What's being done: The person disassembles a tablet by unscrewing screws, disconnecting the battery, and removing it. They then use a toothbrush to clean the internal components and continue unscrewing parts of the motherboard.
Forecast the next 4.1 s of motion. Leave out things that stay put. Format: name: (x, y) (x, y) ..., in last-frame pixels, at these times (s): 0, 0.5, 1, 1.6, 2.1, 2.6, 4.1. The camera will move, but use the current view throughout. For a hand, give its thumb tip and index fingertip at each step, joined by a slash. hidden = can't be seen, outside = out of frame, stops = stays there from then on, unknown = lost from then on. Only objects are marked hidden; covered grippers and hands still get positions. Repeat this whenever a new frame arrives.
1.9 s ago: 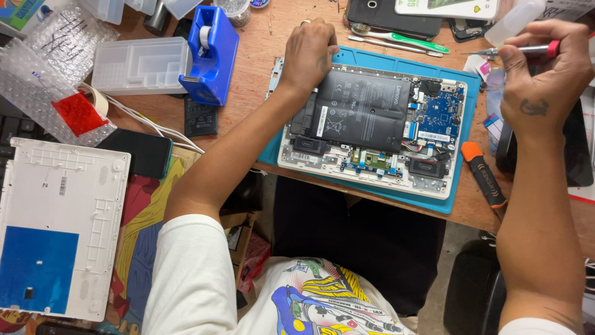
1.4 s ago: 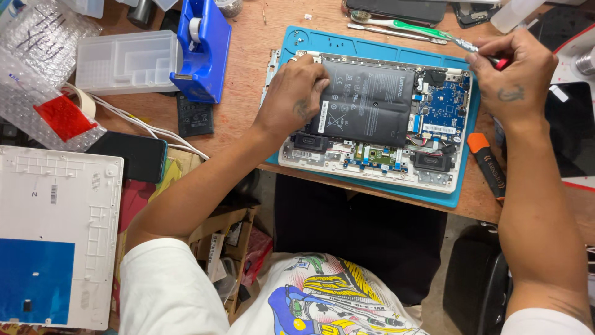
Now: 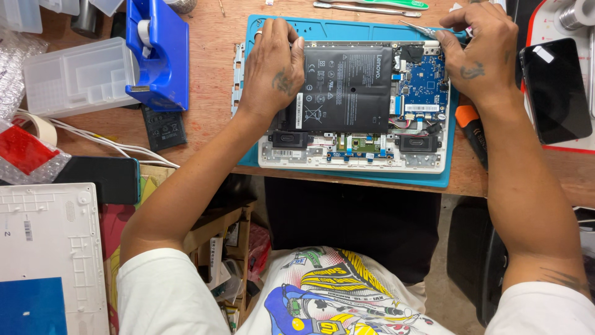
left hand: (300, 40)/(292, 44) (301, 43)/(288, 31) (301, 38)/(299, 27) (298, 48)/(296, 38) (299, 47)/(297, 38) (300, 47)/(299, 38) (303, 47)/(303, 39)
right hand: (446, 36)/(449, 30) (450, 34)/(451, 26) (440, 93)/(445, 83) (417, 119)/(423, 116) (417, 120)/(424, 117) (415, 119)/(414, 114) (419, 121)/(419, 115)

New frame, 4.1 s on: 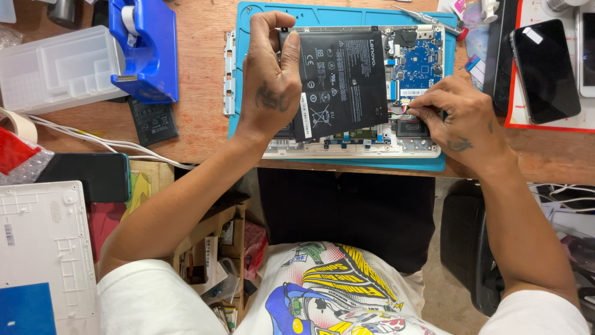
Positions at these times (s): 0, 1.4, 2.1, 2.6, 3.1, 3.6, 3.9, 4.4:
black Lenovo battery: (337, 82) (449, 135) (504, 101) (485, 110) (235, 164) (38, 219) outside outside
left hand: (295, 33)/(294, 25) (401, 155)/(400, 130) (486, 201)/(505, 150) (464, 186)/(450, 114) (247, 156)/(257, 139) (96, 213)/(63, 196) (79, 284)/(66, 291) (110, 264)/(105, 267)
right hand: (412, 110)/(412, 104) (486, 126)/(482, 111) (474, 105)/(421, 109) (459, 123)/(423, 92) (307, 138)/(301, 109) (177, 172)/(164, 146) (96, 199)/(82, 171) (56, 232)/(34, 208)

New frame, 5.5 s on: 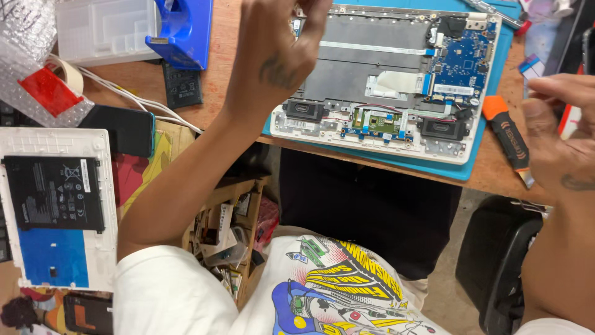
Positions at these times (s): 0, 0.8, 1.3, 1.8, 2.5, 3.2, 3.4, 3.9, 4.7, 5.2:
green and white toothbrush: hidden hidden hidden hidden (537, 43) (498, 91) (505, 78) (516, 104) (428, 141) (416, 141)
left hand: (317, 13)/(314, 13) (286, 112)/(285, 96) (282, 106)/(283, 90) stops
right hand: (530, 105)/(538, 91) (513, 170)/(531, 163) (504, 33)/(500, 30) unknown

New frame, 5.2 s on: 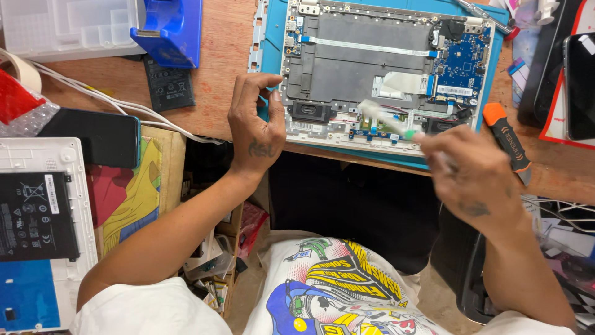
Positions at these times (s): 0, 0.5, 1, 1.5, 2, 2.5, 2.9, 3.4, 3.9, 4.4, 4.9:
green and white toothbrush: (406, 133) (394, 113) (360, 106) (349, 104) (346, 94) (351, 88) (367, 72) (349, 107) (343, 82) (339, 106) (338, 104)
left hand: (273, 94)/(278, 81) (269, 93)/(276, 78) (262, 92)/(273, 76) stops
right hand: (434, 147)/(423, 130) (411, 138)/(400, 122) (381, 140)/(361, 122) (369, 134)/(351, 122) (365, 122)/(348, 108) (370, 110)/(355, 96) (386, 92)/(378, 81) (372, 116)/(355, 106) (363, 98)/(351, 88) (363, 113)/(349, 107) (365, 109)/(348, 103)

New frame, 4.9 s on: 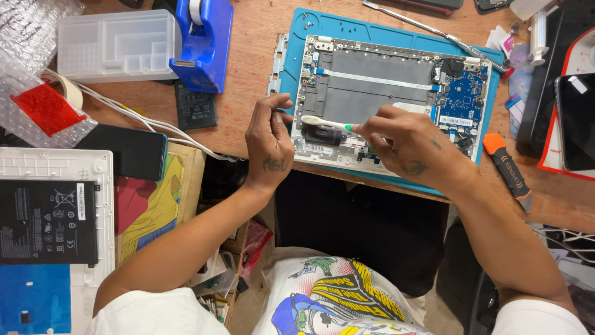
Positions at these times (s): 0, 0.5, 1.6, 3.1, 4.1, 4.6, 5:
green and white toothbrush: (348, 128) (352, 122) (369, 109) (372, 90) (401, 64) (451, 72) (385, 54)
right hand: (373, 133)/(357, 127) (373, 128)/(363, 123) (386, 126)/(375, 120) (393, 105)/(383, 95) (426, 80)/(411, 69) (478, 85)/(459, 70) (410, 65)/(396, 58)

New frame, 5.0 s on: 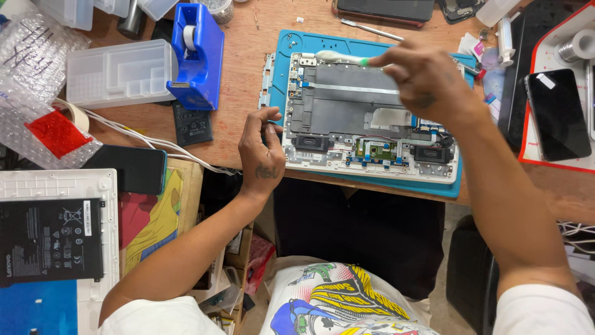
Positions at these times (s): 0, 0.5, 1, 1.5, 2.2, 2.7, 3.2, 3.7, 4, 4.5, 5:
green and white toothbrush: (363, 61) (428, 67) (427, 68) (424, 66) (460, 55) (469, 81) (462, 99) (491, 85) (491, 85) (490, 87) (503, 82)
right hand: (388, 70)/(374, 64) (458, 77)/(438, 67) (455, 78)/(434, 67) (458, 74)/(434, 65) (480, 72)/(469, 63) (493, 90)/(484, 77) (490, 101)/(485, 90) (506, 101)/(499, 88) (506, 100)/(499, 88) (502, 103)/(503, 88) (515, 102)/(514, 87)

